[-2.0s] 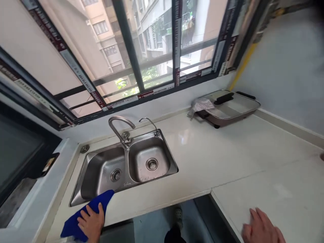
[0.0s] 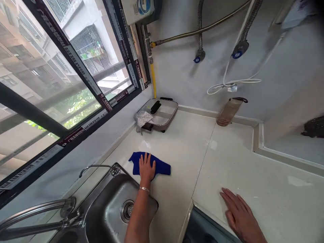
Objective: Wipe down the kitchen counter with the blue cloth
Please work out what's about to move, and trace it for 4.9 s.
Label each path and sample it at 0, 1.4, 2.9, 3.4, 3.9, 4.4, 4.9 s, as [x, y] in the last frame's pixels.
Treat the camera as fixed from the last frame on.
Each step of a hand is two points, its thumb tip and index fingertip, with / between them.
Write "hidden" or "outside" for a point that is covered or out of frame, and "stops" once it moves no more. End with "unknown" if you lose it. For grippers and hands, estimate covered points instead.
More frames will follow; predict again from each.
blue cloth: [149, 163] [123, 154] [178, 184] [167, 210] [179, 188] [194, 160] [200, 137]
left hand: [154, 161]/[150, 154] [129, 147]/[122, 147] [183, 187]/[180, 173] [180, 220]/[175, 200] [189, 195]/[189, 179] [204, 166]/[203, 153] [209, 140]/[208, 132]
right hand: [228, 210]/[221, 194] [233, 214]/[224, 195] [228, 208]/[222, 193] [229, 208]/[221, 193] [228, 206]/[220, 189] [230, 208]/[219, 188] [231, 208]/[219, 187]

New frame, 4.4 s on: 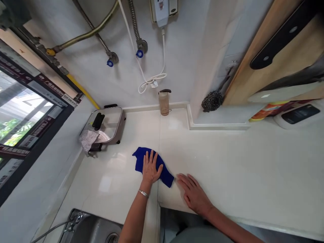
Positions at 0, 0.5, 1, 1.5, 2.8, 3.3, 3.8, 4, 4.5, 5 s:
blue cloth: [152, 164] [151, 138] [147, 132] [132, 155] [147, 187] [147, 184] [146, 163] [146, 154] [146, 149] [144, 150]
left hand: [161, 165]/[157, 153] [159, 138]/[157, 130] [153, 130]/[149, 125] [136, 152]/[130, 146] [154, 180]/[144, 174] [154, 177]/[143, 172] [154, 159]/[144, 154] [155, 151]/[145, 146] [156, 146]/[147, 140] [156, 147]/[147, 141]
right hand: [188, 193]/[176, 181] [189, 193]/[176, 179] [190, 192]/[177, 180] [189, 193]/[177, 180] [201, 201]/[190, 191] [248, 191]/[234, 178] [243, 196]/[231, 180] [253, 198]/[244, 190] [275, 215]/[278, 241] [289, 239]/[259, 232]

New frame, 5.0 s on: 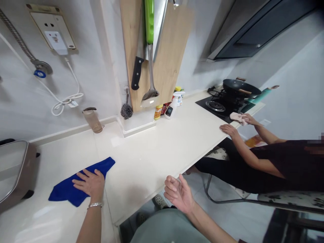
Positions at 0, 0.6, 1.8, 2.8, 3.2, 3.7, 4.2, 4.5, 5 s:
blue cloth: [81, 184] [96, 180] [98, 178] [132, 167] [147, 153] [147, 156] [155, 165] [170, 165] [164, 145]
left hand: [96, 171]/[84, 171] [109, 172]/[98, 169] [111, 170]/[100, 166] [142, 166]/[135, 158] [155, 156]/[152, 146] [138, 174]/[138, 162] [124, 178]/[119, 167] [124, 179]/[120, 169] [53, 240]/[41, 241]
right hand: [178, 174]/[170, 182] [176, 174]/[163, 168] [197, 153]/[191, 154] [181, 161]/[174, 157] [166, 170]/[161, 172] [148, 159]/[145, 151] [150, 168]/[145, 159] [165, 167]/[160, 158] [158, 144]/[159, 137]

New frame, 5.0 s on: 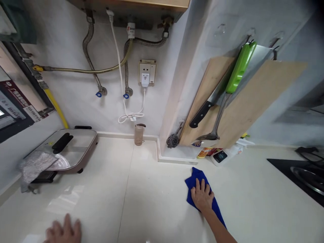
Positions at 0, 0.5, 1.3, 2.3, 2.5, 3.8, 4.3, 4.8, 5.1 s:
blue cloth: [202, 194] [160, 192] [130, 157] [113, 181] [117, 193] [216, 221] [224, 198] [191, 202] [161, 206]
left hand: [78, 220]/[72, 212] [74, 228]/[64, 221] [75, 231]/[65, 221] [72, 234]/[64, 225] [71, 233]/[62, 225] unknown
right hand: [194, 188]/[197, 179] [152, 193]/[151, 178] [123, 160]/[122, 152] [104, 191]/[100, 179] [108, 207]/[102, 193] [203, 218]/[198, 202] [215, 193]/[215, 183] [187, 216]/[186, 199] [156, 215]/[149, 198]

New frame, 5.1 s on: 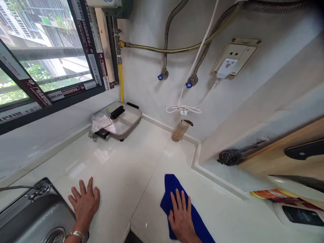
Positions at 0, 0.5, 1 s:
blue cloth: [181, 208] [172, 170] [162, 147]
right hand: [172, 211]/[171, 193] [164, 167]/[167, 157] [155, 144]/[159, 138]

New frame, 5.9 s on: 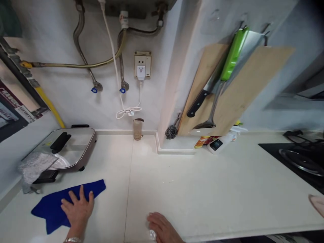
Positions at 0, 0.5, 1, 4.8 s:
blue cloth: [67, 204] [116, 204] [175, 197] [220, 216]
left hand: [89, 192]/[80, 188] [133, 200]/[125, 190] [190, 211]/[185, 191] [138, 193]/[131, 181]
right hand: [160, 238]/[147, 228] [181, 222]/[172, 212] [201, 218]/[194, 205] [215, 220]/[224, 209]

